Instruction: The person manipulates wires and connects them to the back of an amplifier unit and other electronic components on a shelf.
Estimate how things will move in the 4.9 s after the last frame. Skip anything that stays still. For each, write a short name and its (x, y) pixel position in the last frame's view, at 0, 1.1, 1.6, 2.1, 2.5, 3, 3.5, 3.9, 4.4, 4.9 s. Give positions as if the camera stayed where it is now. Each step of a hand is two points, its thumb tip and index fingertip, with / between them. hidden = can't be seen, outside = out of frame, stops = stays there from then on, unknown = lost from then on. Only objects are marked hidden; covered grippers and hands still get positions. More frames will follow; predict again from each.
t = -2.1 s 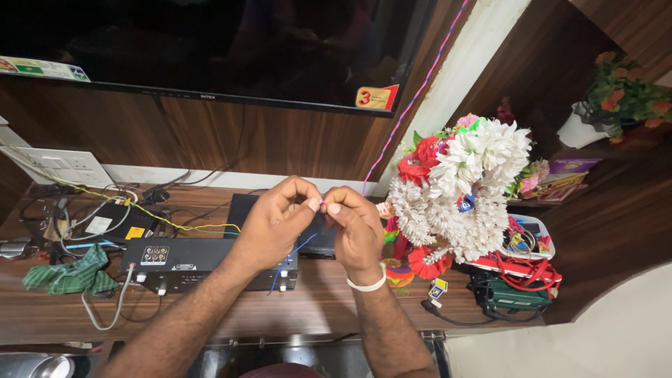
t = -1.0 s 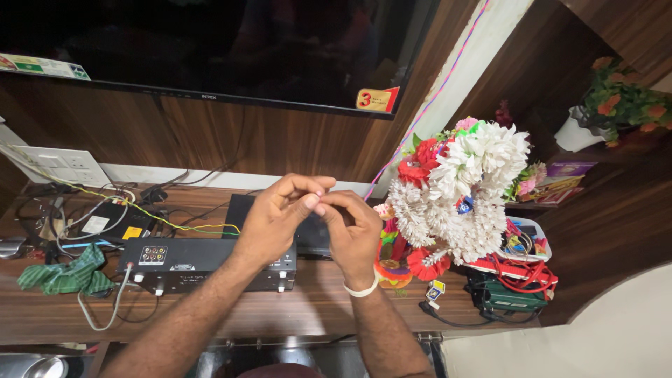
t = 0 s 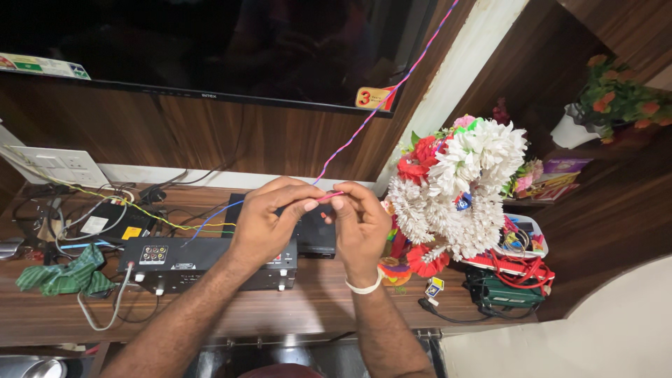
pink and blue twisted wire: (351, 140) (371, 145) (372, 146) (379, 152) (381, 151) (387, 158) (390, 164) (386, 164) (382, 164) (336, 163)
left hand: (313, 203)/(320, 194) (314, 204)/(322, 202) (314, 207)/(321, 205) (318, 210)/(325, 207) (319, 209)/(326, 206) (325, 209)/(321, 194) (325, 207)/(326, 194) (309, 205)/(312, 207) (325, 229)/(332, 195) (320, 222)/(327, 212)
right hand: (337, 198)/(338, 187) (339, 202)/(339, 193) (338, 205)/(339, 197) (340, 207)/(343, 200) (340, 208)/(345, 197) (339, 200)/(340, 195) (330, 207)/(333, 204) (323, 213)/(326, 205) (335, 210)/(351, 191) (351, 224)/(361, 214)

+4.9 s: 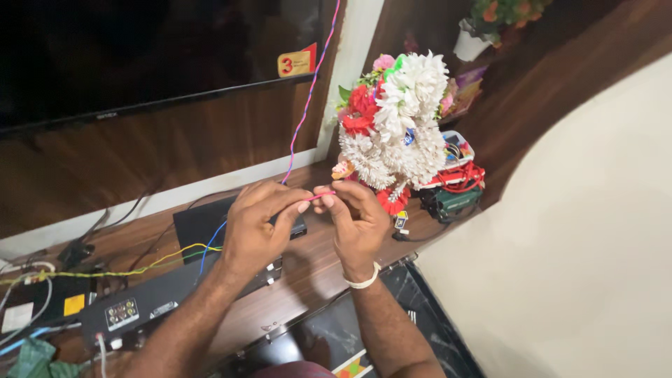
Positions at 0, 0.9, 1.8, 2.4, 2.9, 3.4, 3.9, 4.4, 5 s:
pink and blue twisted wire: (293, 145) (277, 139) (349, 112) (360, 143) (355, 133) (367, 127) (402, 109) (360, 80) (358, 75)
left hand: (302, 206)/(305, 195) (281, 204)/(283, 190) (285, 192)/(291, 194) (319, 265)/(318, 259) (327, 238)/(325, 232) (330, 228)/(328, 222) (327, 217)/(325, 212) (302, 141)/(299, 132) (296, 143)/(298, 140)
right hand: (329, 197)/(334, 184) (302, 197)/(305, 184) (311, 184)/(304, 183) (409, 302)/(394, 302) (433, 257)/(413, 254) (408, 223)/(392, 217) (379, 217)/(366, 202) (343, 141)/(337, 123) (323, 137)/(316, 130)

